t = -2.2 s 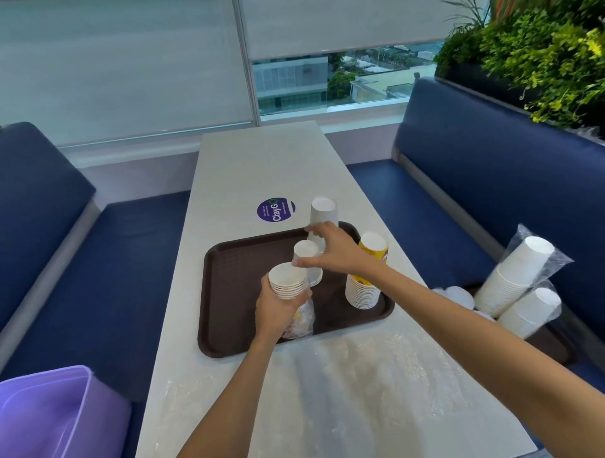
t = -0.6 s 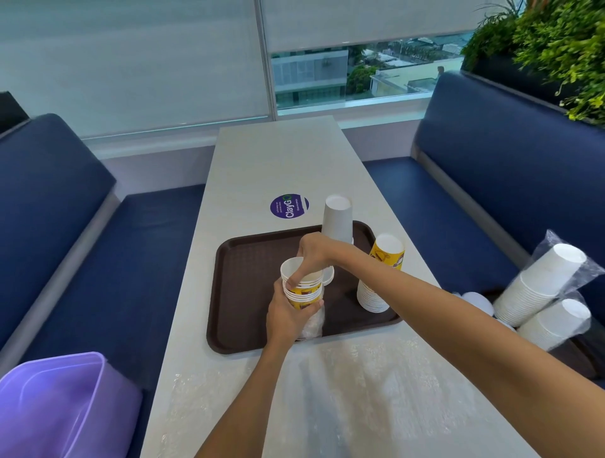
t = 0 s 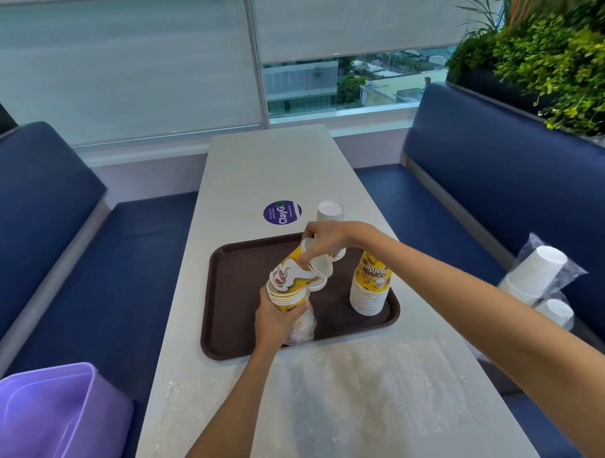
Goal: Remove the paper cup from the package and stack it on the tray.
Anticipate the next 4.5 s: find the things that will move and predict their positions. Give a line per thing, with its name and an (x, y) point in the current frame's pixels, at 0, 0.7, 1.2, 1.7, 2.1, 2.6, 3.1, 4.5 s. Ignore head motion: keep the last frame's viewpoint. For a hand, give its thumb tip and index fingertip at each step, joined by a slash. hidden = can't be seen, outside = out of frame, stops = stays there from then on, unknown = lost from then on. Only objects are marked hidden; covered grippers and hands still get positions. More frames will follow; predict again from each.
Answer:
yellow paper cup with white coffee graphic: (298, 269) (376, 211) (377, 258) (377, 258) (377, 258) (377, 258) (377, 258) hidden
yellow printed paper cup: (287, 297) (294, 289) (294, 289) (294, 289) (294, 290) (290, 271) (296, 274) (378, 255)
right hand: (297, 261)/(301, 240) (358, 231)/(381, 208) (352, 228)/(390, 186) (280, 290)/(290, 259) (277, 292)/(292, 277) (274, 264)/(283, 243) (301, 298)/(310, 274) (281, 269)/(294, 242)

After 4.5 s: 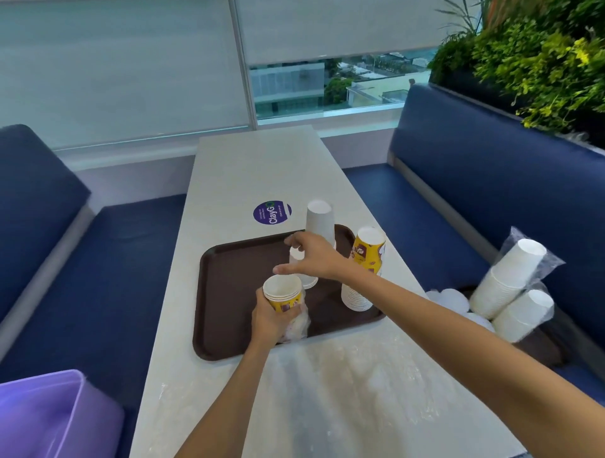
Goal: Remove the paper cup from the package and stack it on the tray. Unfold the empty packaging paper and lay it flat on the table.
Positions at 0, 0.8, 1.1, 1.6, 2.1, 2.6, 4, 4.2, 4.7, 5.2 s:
yellow printed paper cup: (284, 293) (283, 288) (285, 273) (283, 263) (378, 202) (368, 254) (368, 254) (368, 254) hidden hidden
yellow printed paper cup: hidden (286, 305) (282, 300) (280, 295) (292, 290) (297, 290) (309, 242) (350, 194) (376, 257) (376, 257)
clear plastic sleeve with red print: (296, 324) (297, 324) (295, 324) (293, 324) (303, 322) (305, 321) (296, 295) (297, 300) (298, 304) (288, 286)
left hand: (303, 306)/(273, 287) (303, 307)/(273, 288) (302, 306)/(271, 286) (300, 304)/(271, 285) (309, 299)/(278, 277) (315, 296)/(283, 273) (305, 284)/(280, 259) (306, 284)/(279, 257) (306, 285)/(278, 259) (282, 255)/(253, 242)
right hand: (272, 267)/(285, 240) (266, 287)/(282, 279) (272, 270)/(279, 247) (290, 284)/(298, 259) (359, 228)/(381, 201) (341, 221)/(368, 178) (314, 251)/(320, 222) (340, 212)/(354, 194) (357, 239)/(388, 214) (300, 270)/(311, 242)

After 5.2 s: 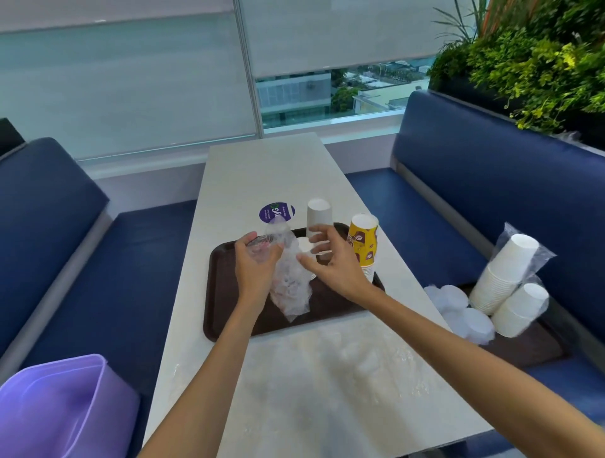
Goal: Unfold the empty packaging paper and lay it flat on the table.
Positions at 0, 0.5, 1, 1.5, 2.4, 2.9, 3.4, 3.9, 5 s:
clear plastic sleeve with red print: (287, 271) (293, 283) (291, 302) (288, 307) (279, 330) (277, 335) (287, 347) (286, 348) (271, 311)
left hand: (281, 244)/(256, 233) (261, 234)/(279, 224) (270, 250)/(271, 253) (245, 250)/(262, 259) (268, 289)/(268, 293) (250, 306)/(250, 331) (265, 319)/(267, 323) (261, 323)/(262, 326) (231, 294)/(236, 298)
right hand: (297, 255)/(307, 231) (287, 260)/(305, 243) (306, 253)/(300, 261) (319, 249)/(314, 255) (278, 251)/(292, 252) (327, 237)/(335, 262) (337, 242)/(346, 267) (351, 234)/(340, 241) (319, 275)/(310, 286)

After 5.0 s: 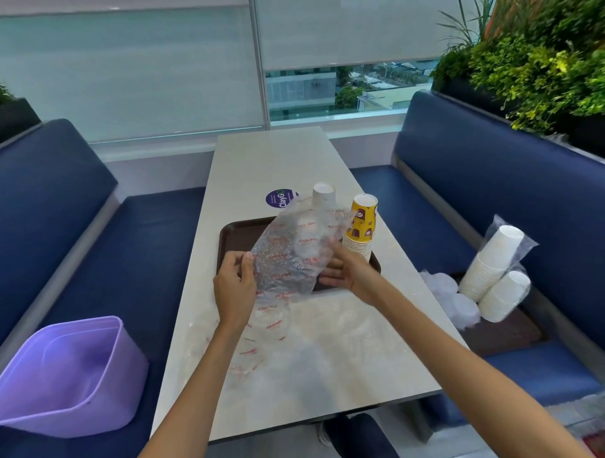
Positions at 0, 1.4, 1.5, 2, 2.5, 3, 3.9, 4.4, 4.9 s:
clear plastic sleeve with red print: (282, 269) (282, 316) (290, 319) (340, 313) (355, 297) (356, 307) (307, 326) stops
left hand: (248, 253)/(251, 257) (281, 264)/(278, 265) (279, 266)/(279, 266) (249, 297)/(255, 294) (303, 294)/(324, 295) (276, 291)/(284, 289) (216, 283)/(227, 294) (241, 302)/(245, 303) (230, 287)/(230, 295)
right hand: (325, 240)/(316, 251) (282, 242)/(277, 258) (294, 245)/(298, 274) (362, 236)/(348, 264) (389, 215)/(376, 248) (385, 236)/(393, 265) (259, 265)/(275, 282) (265, 258)/(272, 266) (263, 267)/(268, 272)

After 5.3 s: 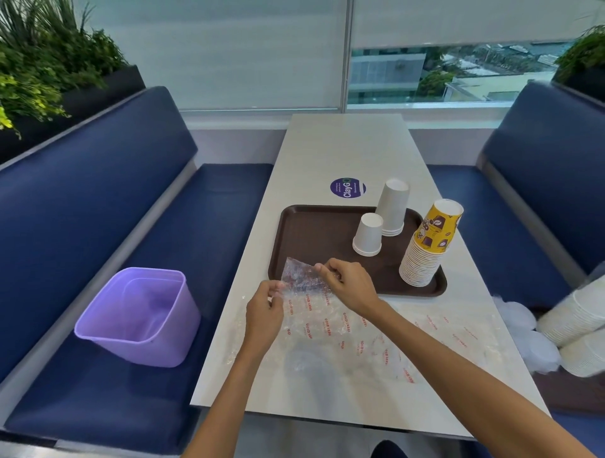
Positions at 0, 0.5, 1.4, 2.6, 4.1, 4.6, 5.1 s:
clear plastic sleeve with red print: (354, 327) (350, 324) (354, 338) (359, 351) (333, 350) (332, 353) (328, 354)
left hand: (278, 288)/(283, 283) (259, 267)/(264, 272) (241, 302)/(239, 310) (276, 323)/(266, 308) (348, 331)/(328, 317) (368, 325)/(364, 325) (377, 330)/(363, 326)
right hand: (316, 264)/(326, 279) (334, 267)/(349, 291) (349, 286)/(360, 302) (289, 329)/(292, 318) (362, 333)/(364, 306) (386, 336)/(381, 312) (412, 330)/(425, 306)

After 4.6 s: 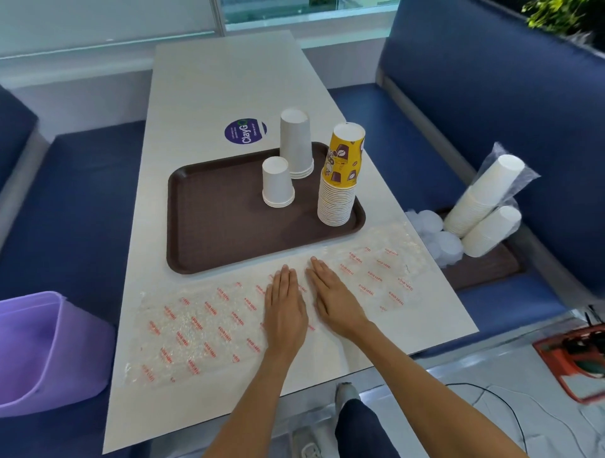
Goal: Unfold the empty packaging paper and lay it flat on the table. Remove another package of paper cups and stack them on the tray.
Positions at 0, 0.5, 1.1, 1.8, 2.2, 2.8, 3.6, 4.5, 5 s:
clear plastic sleeve with red print: (276, 312) (271, 314) (262, 302) stops
shorter wrapped stack of white cups: (492, 231) (492, 231) (492, 231) (492, 231) (492, 231) (490, 230) (471, 254) (533, 186) (377, 160)
left hand: (296, 284)/(294, 282) (306, 286)/(294, 283) (301, 289)/(284, 265) (457, 218)/(455, 212) (512, 210)/(501, 207) (528, 215)/(495, 212) (496, 241)/(484, 228) (553, 148)/(537, 180) (345, 134)/(359, 145)
right hand: (315, 289)/(308, 264) (339, 274)/(349, 243) (336, 274)/(353, 244) (504, 195)/(491, 207) (568, 207)/(549, 211) (535, 214)/(512, 215) (501, 233)/(485, 251) (593, 133)/outside (363, 131)/(429, 89)

